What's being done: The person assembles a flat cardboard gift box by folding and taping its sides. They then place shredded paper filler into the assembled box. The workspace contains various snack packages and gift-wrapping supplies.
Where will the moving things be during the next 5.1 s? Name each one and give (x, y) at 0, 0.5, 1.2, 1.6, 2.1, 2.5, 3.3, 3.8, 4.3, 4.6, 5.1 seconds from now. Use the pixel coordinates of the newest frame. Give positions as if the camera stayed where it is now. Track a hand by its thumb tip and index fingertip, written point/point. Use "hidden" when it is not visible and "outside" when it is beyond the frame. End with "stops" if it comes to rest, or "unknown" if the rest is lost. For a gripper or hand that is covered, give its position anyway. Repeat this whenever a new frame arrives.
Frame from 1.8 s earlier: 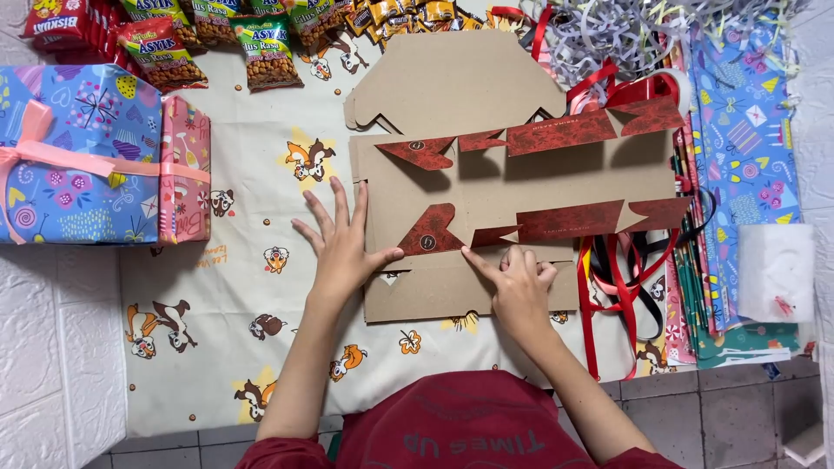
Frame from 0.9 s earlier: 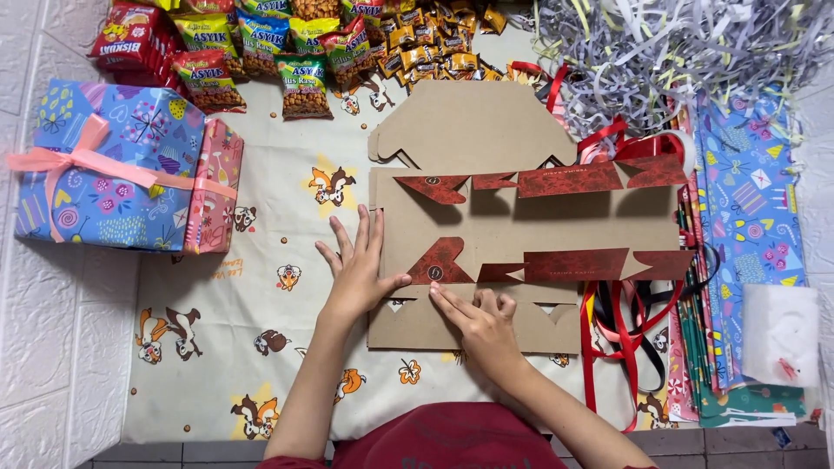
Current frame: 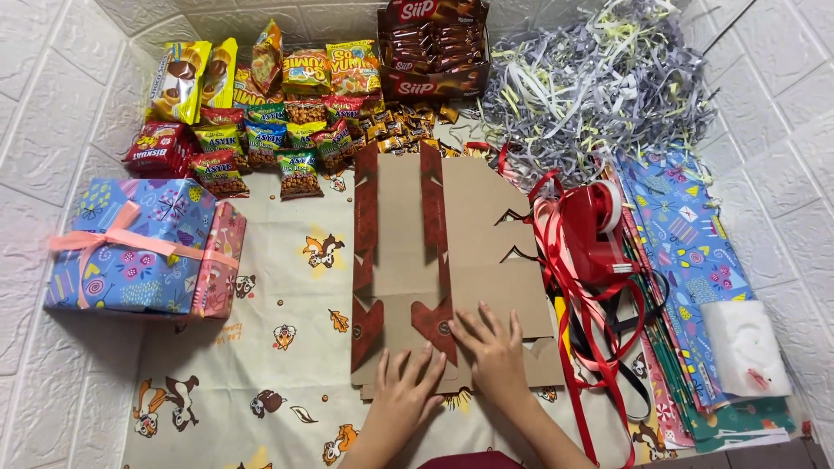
red patterned cardboard gift box: (403, 261) (436, 220) (435, 207) (436, 204) (434, 203) (435, 198) stops
left hand: (443, 399)/(442, 355) (436, 322)/(443, 317) (427, 300)/(430, 300) (449, 342)/(442, 296) (444, 321)/(443, 315) (447, 318)/(444, 311) (445, 322)/(437, 317) (449, 324)/(444, 311) (447, 308)/(443, 307) (444, 307)/(436, 295) (444, 307)/(439, 295)
right hand: (477, 354)/(448, 323) (509, 306)/(489, 279) (481, 332)/(471, 305) (479, 326)/(473, 311) (475, 326)/(473, 311) (481, 314)/(477, 308) (481, 318)/(480, 314) (484, 303)/(478, 304) (482, 295)/(482, 291) (479, 298)/(483, 293) (473, 318)/(454, 306)

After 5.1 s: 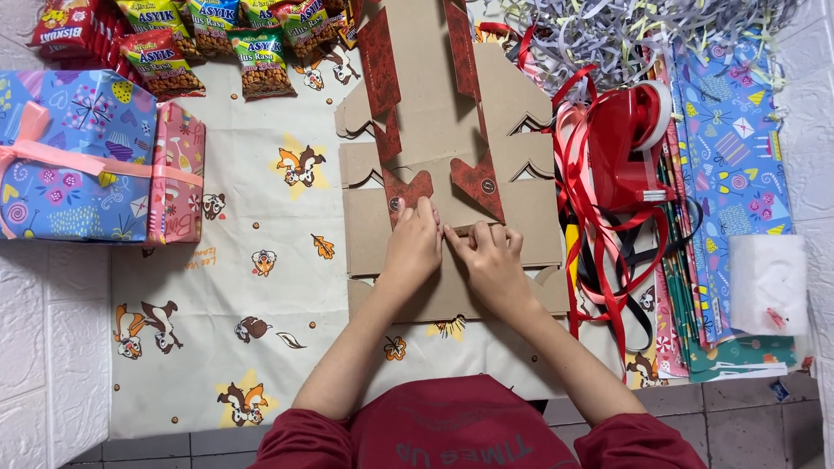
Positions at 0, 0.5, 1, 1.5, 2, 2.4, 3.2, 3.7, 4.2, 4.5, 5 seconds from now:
left hand: (440, 234)/(435, 222) (440, 234)/(435, 223) (440, 233)/(435, 224) (440, 234)/(432, 222) (428, 247)/(425, 227) (413, 239)/(407, 240) (409, 240)/(392, 207) (408, 240)/(394, 209) (409, 244)/(393, 210) (401, 246)/(388, 209) (407, 239)/(391, 211)
right hand: (472, 248)/(451, 235) (498, 251)/(461, 235) (535, 251)/(492, 230) (491, 234)/(482, 240) (464, 233)/(448, 233) (462, 237)/(440, 235) (450, 251)/(420, 241) (489, 242)/(451, 238) (532, 242)/(496, 236) (523, 239)/(498, 238) (522, 238)/(495, 238)

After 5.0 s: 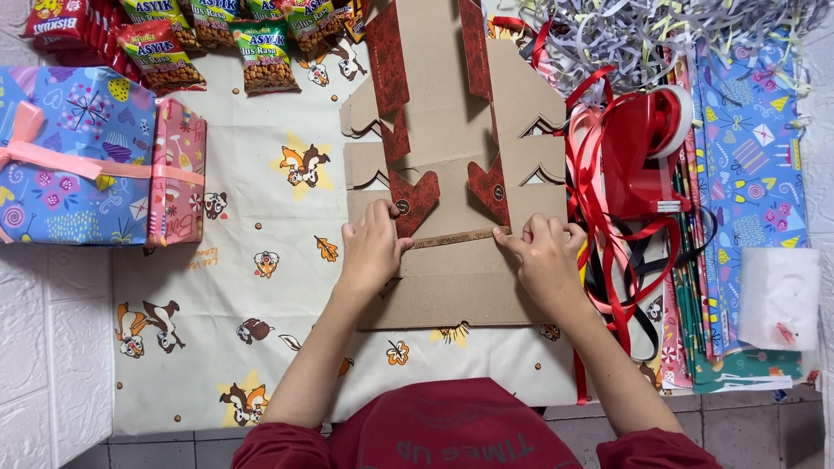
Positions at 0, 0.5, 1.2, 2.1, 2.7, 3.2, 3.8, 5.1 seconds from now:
left hand: (411, 244)/(395, 215) (411, 241)/(409, 210) (413, 248)/(422, 213) (430, 227)/(417, 199) (442, 235)/(414, 185) (436, 231)/(414, 185) (437, 232)/(413, 185) (413, 247)/(413, 191)
right hand: (528, 246)/(501, 245) (508, 239)/(501, 204) (470, 223)/(476, 185) (459, 236)/(474, 188) (463, 242)/(455, 218) (476, 264)/(437, 245) (525, 261)/(483, 243) (449, 261)/(416, 249)

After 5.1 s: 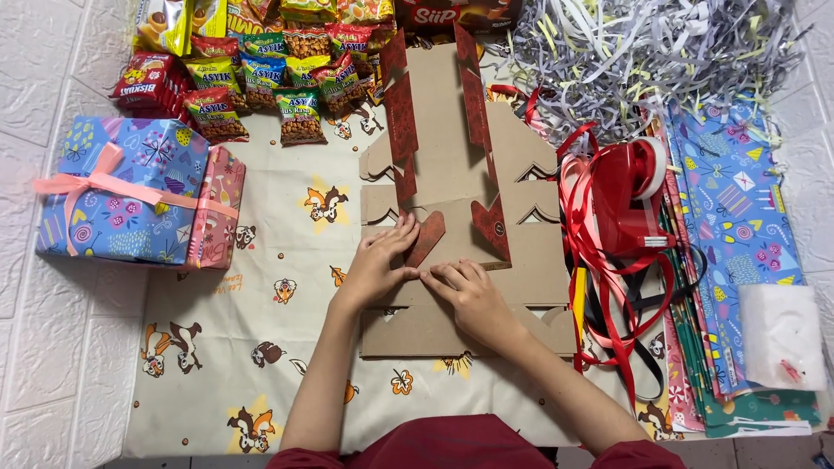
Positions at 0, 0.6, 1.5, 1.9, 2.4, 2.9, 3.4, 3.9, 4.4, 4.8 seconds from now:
red patterned cardboard gift box: (440, 150) (440, 148) (451, 202) (447, 203) (406, 204) (402, 206) (455, 205) (460, 205) (460, 214) (462, 223)
left hand: (420, 277)/(421, 226) (418, 273)/(420, 225) (338, 192)/(314, 170) (337, 198)/(321, 180) (237, 272)/(225, 252) (341, 284)/(334, 266) (486, 318)/(481, 275) (391, 221)/(412, 226) (448, 262)/(440, 224) (453, 270)/(446, 235)
right hand: (453, 289)/(422, 277) (453, 288)/(424, 279) (526, 305)/(514, 300) (500, 323)/(504, 272) (542, 235)/(539, 196) (507, 242)/(500, 206) (500, 225)/(512, 188) (477, 235)/(491, 194) (489, 228)/(479, 213) (472, 219)/(479, 186)

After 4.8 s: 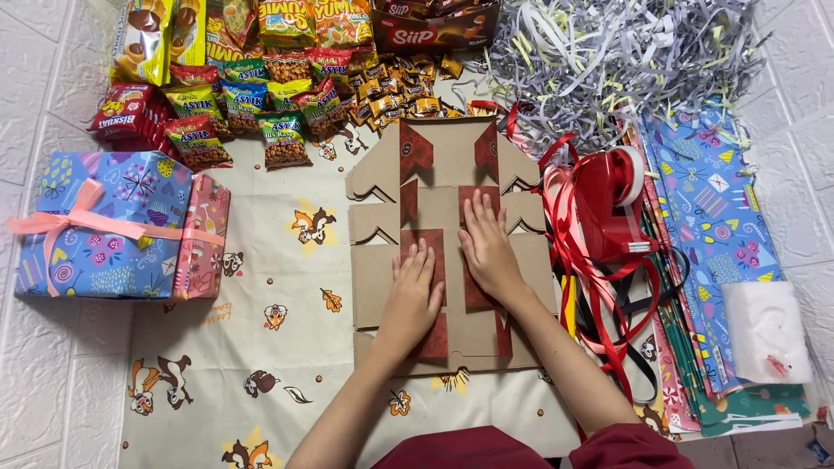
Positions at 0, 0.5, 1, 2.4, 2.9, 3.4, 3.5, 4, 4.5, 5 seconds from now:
left hand: (443, 285)/(434, 250) (448, 218)/(443, 183) (468, 257)/(462, 211) (462, 219)/(462, 186) (461, 218)/(459, 185) (459, 217)/(457, 188) (457, 215)/(455, 192) (459, 208)/(453, 213) (418, 198)/(432, 188) (444, 271)/(409, 260)
right hand: (459, 233)/(464, 200) (446, 244)/(457, 205) (469, 226)/(462, 207) (476, 171)/(479, 145) (481, 199)/(480, 177) (435, 201)/(417, 175) (410, 195)/(411, 165) (427, 196)/(395, 176) (514, 270)/(487, 248) (419, 414)/(443, 395)

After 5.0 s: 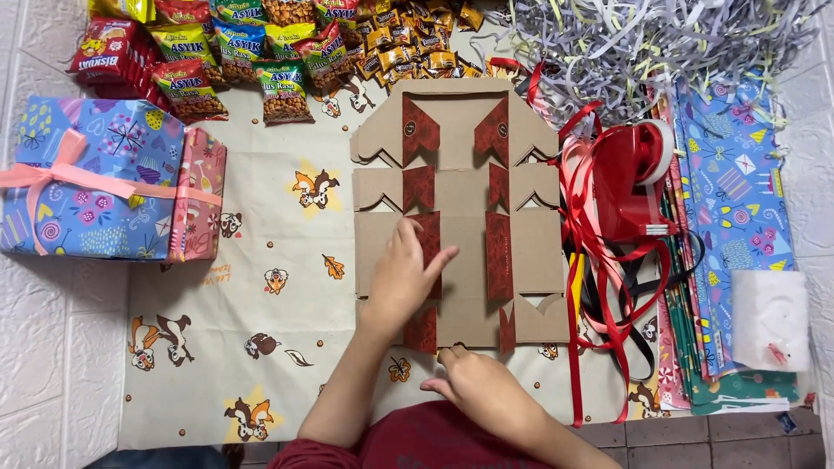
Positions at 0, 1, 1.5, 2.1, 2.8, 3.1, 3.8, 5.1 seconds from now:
red patterned cardboard gift box: (457, 219) (456, 206) (472, 176) (477, 172) (483, 170) (482, 172) (480, 171) (493, 183)
left hand: (456, 248)/(419, 234) (404, 246)/(401, 217) (407, 228)/(405, 209) (414, 231)/(413, 214) (429, 228)/(428, 209) (425, 226)/(426, 212) (435, 222)/(428, 207) (533, 276)/(528, 251)
right hand: (422, 387)/(446, 370) (423, 336)/(429, 324) (430, 268)/(438, 276) (432, 242)/(440, 261) (441, 250)/(438, 246) (439, 245)/(438, 247) (492, 253)/(517, 205) (556, 228)/(562, 195)

